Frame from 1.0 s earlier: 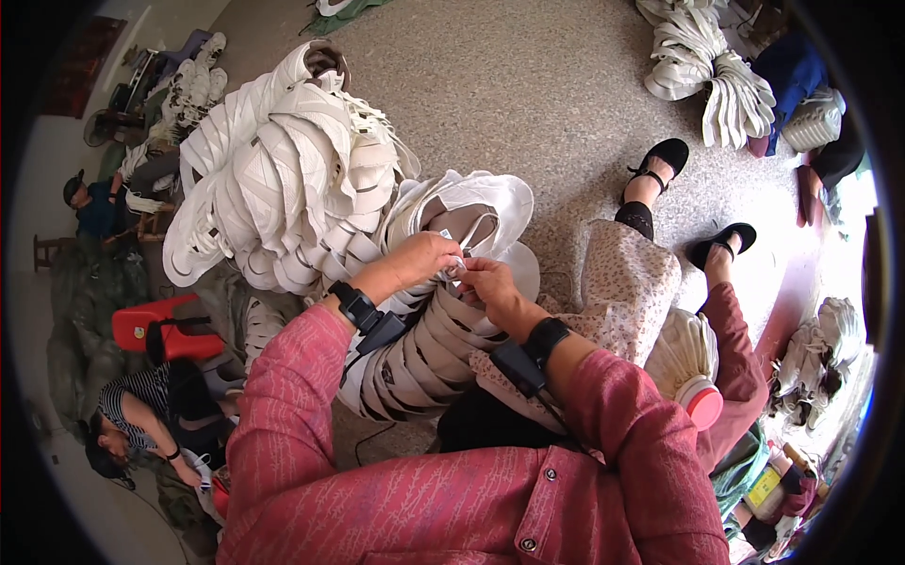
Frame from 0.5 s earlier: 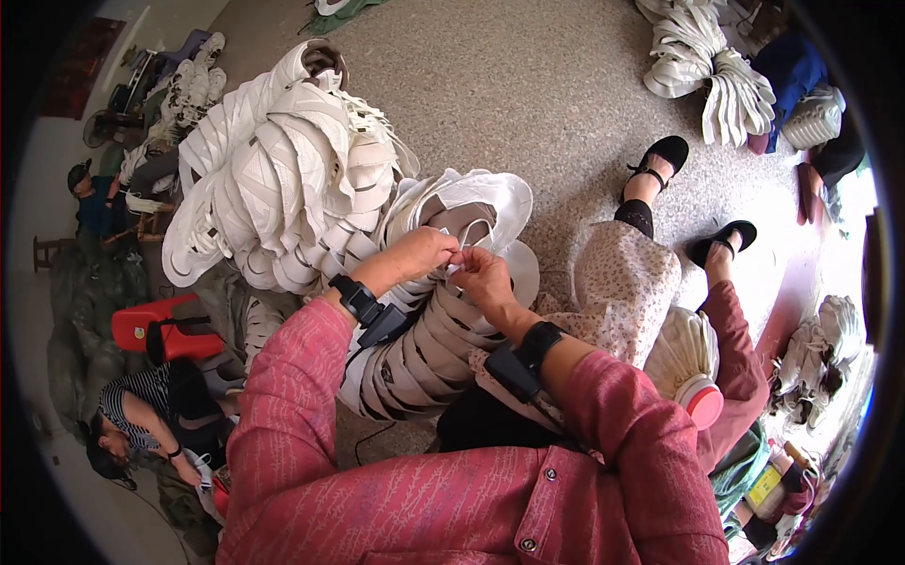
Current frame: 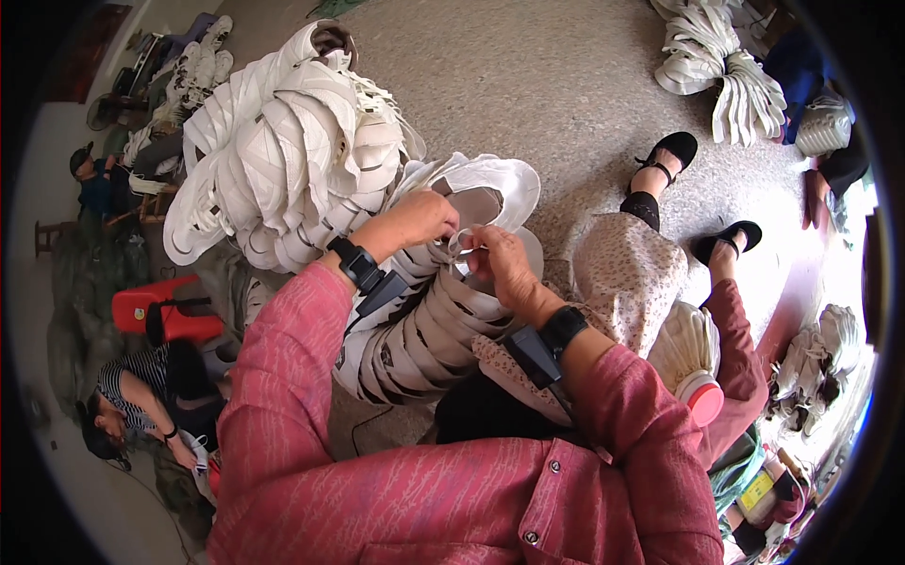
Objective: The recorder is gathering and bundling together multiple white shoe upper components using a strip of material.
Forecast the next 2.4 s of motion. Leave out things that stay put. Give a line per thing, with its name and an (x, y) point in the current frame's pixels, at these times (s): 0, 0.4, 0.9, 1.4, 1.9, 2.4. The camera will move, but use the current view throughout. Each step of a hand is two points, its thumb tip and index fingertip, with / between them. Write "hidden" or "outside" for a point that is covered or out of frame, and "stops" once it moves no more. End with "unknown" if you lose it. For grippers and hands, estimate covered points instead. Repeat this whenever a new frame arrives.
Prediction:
bundle of nested white shoe uppers: (438, 285) (444, 280) (441, 280) (419, 284) (433, 288) (433, 288)
left hand: (451, 232)/(450, 230) (452, 201)/(447, 203) (457, 227)/(466, 202) (457, 344)/(441, 292) (409, 277)/(403, 229) (382, 255)/(362, 210)
right hand: (480, 230)/(470, 244) (431, 317)/(439, 313) (520, 279)/(516, 256) (719, 403)/(736, 379) (704, 418)/(720, 400) (715, 420)/(741, 410)

